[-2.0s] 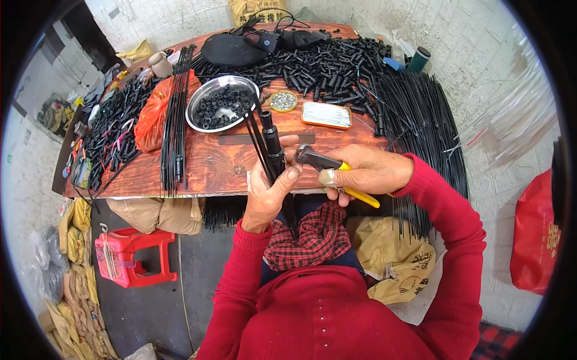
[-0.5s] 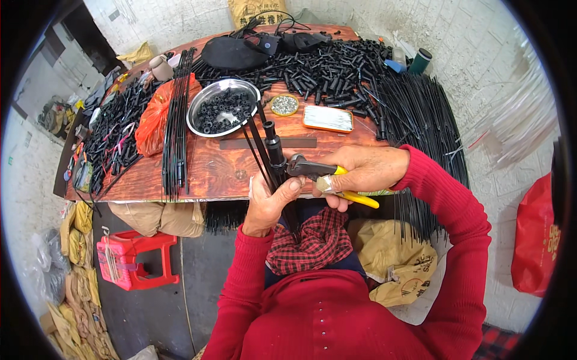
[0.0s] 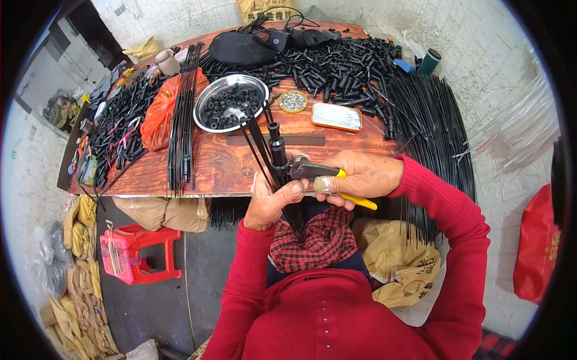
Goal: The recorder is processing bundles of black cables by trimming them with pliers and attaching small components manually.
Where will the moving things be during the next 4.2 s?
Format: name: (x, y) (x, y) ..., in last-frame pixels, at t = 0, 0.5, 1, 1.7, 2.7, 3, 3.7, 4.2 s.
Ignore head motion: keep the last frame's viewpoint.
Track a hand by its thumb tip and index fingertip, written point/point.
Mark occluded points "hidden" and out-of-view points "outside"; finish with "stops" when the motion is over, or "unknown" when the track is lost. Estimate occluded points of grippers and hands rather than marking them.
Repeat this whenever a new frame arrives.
yellow-handled pliers: (330, 174) (327, 172) (331, 172) (333, 172) (336, 175) (340, 171) (322, 183) (336, 149)
left hand: (302, 184)/(302, 158) (301, 184)/(301, 158) (307, 184)/(304, 157) (308, 185)/(306, 159) (313, 186)/(308, 157) (310, 188)/(307, 154) (304, 174)/(296, 142) (288, 168)/(297, 141)
right hand: (317, 184)/(325, 200) (316, 185)/(320, 200) (320, 185)/(326, 200) (322, 184)/(330, 198) (323, 203)/(333, 200) (325, 203)/(327, 201) (321, 184)/(319, 172) (312, 158)/(303, 158)

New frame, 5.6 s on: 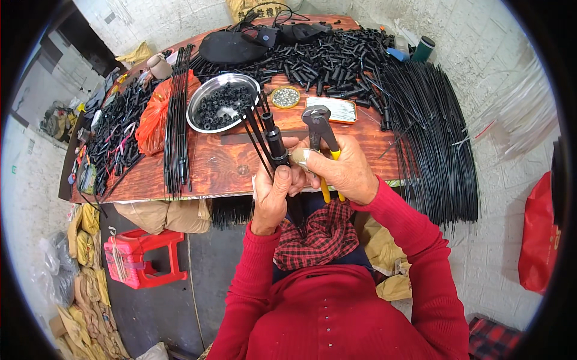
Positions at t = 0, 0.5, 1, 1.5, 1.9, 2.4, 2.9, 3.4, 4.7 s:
yellow-handled pliers: (325, 140) (314, 137) (321, 160) (320, 161) (322, 155) (320, 156) (329, 162) (309, 155) (314, 163)
bundle of black umbrella ribs: (280, 166) (278, 163) (276, 161) (279, 159) (281, 160) (279, 160) (279, 161) (274, 157) (266, 159)
left hand: (283, 166)/(291, 140) (282, 162)/(292, 139) (283, 161)/(295, 141) (290, 157)/(299, 147) (291, 163)/(300, 140) (289, 162)/(299, 146) (288, 163)/(299, 146) (287, 156)/(294, 136) (252, 153)/(284, 143)
right hand: (300, 154)/(296, 160) (299, 155)/(292, 150) (316, 171)/(325, 177) (320, 171)/(332, 174) (326, 168)/(308, 161) (326, 167)/(310, 158) (321, 169)/(313, 173) (320, 166)/(323, 158) (306, 168)/(320, 173)

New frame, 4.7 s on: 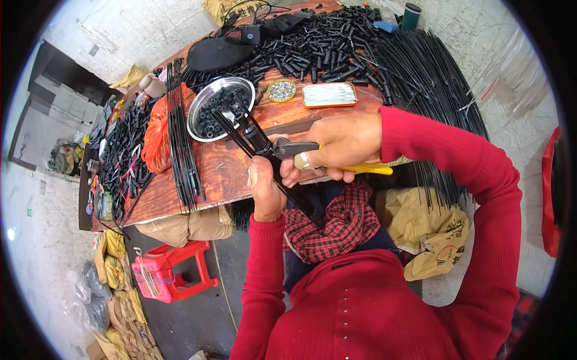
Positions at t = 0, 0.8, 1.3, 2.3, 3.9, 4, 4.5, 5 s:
yellow-handled pliers: (317, 153) (335, 158) (340, 159) (278, 167) (333, 142) stops
bundle of black umbrella ribs: (268, 158) (277, 160) (280, 157) (259, 166) (224, 225) (222, 227) (210, 244) (287, 226)
left hand: (252, 155)/(283, 139) (267, 160)/(289, 135) (270, 157)/(288, 131) (248, 164)/(258, 140) (162, 217)/(180, 199) (154, 218)/(172, 203) (126, 220)/(137, 218) (185, 221)/(200, 216)
right hand: (309, 160)/(325, 163) (312, 168)/(337, 179) (317, 168)/(338, 181) (287, 178)/(295, 176) (337, 233)/(337, 221) (337, 232)/(336, 220) (340, 230)/(335, 223) (338, 245)/(324, 204)

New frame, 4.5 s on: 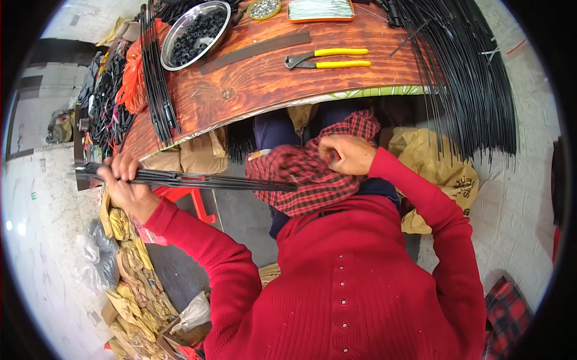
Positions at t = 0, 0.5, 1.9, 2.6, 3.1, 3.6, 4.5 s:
bundle of black umbrella ribs: (185, 180) (261, 155) (324, 75) (325, 90) (326, 94) (318, 93) (315, 89)
left hand: (97, 169)/(107, 163) (153, 157)/(166, 150) (311, 144)/(305, 135) (291, 125)/(294, 102) (291, 118)/(276, 68) (286, 107)/(252, 55) (292, 104)/(283, 55)
right hand: (333, 164)/(327, 155) (325, 182)/(309, 130) (297, 69)/(303, 93) (284, 101)/(287, 127) (283, 109)/(283, 127) (279, 131)/(281, 124) (273, 118)/(291, 119)

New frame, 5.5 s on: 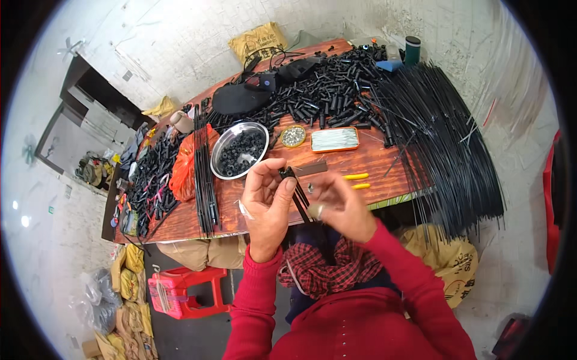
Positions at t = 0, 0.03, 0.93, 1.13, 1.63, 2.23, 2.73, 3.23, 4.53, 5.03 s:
bundle of black umbrella ribs: (300, 200) (302, 203) (314, 206) (316, 203) (321, 204) (316, 205) (308, 205) (309, 209) (301, 189) (307, 177)
left hand: (295, 179)/(282, 160) (294, 180)/(280, 161) (307, 191)/(290, 160) (304, 190)/(292, 159) (315, 185)/(298, 154) (301, 183)/(307, 171) (290, 180)/(295, 176) (301, 186)/(296, 183) (302, 185)/(294, 181) (248, 155)/(249, 151)
right hand: (310, 213)/(315, 183) (312, 209)/(315, 177) (325, 163)/(310, 162) (324, 181)/(312, 166) (331, 173)/(316, 169) (331, 170)/(317, 172) (315, 185)/(307, 180) (308, 186)/(301, 181) (303, 194)/(312, 183) (310, 167)/(319, 166)

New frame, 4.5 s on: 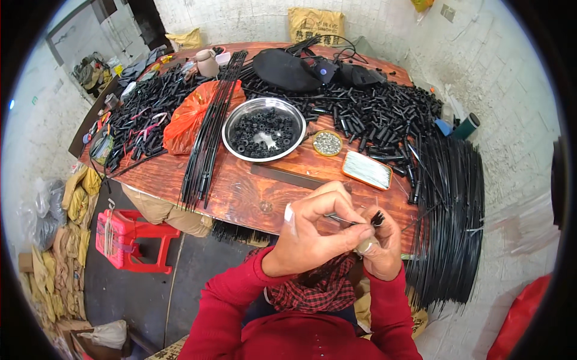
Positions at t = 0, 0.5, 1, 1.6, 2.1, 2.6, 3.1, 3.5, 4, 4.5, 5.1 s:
bundle of black umbrella ribs: (356, 236) (358, 217) (360, 214) (330, 228) (330, 238) (328, 232) (331, 228) (332, 231) (333, 234) (338, 239) (342, 242)
small black plastic notched cap: hidden hidden (301, 126) (338, 193) (330, 202) (334, 193) (331, 187) (333, 192) (339, 199) (341, 198) (351, 199)
left hand: (363, 234)/(356, 226) (271, 137)/(273, 132) (297, 128)/(299, 121) (333, 191)/(340, 180) (323, 199)/(330, 189) (329, 185)/(333, 180) (330, 172)/(327, 173) (328, 176)/(321, 180) (333, 187)/(327, 191) (333, 218)/(338, 186) (342, 218)/(350, 185)
right hand: (360, 245)/(362, 229) (371, 213)/(369, 208) (362, 210)/(361, 200) (326, 220)/(324, 201) (321, 225)/(327, 216) (319, 220)/(319, 201) (323, 212)/(330, 206) (323, 216)/(325, 207) (330, 217)/(322, 204) (337, 217)/(326, 202) (349, 219)/(328, 197)

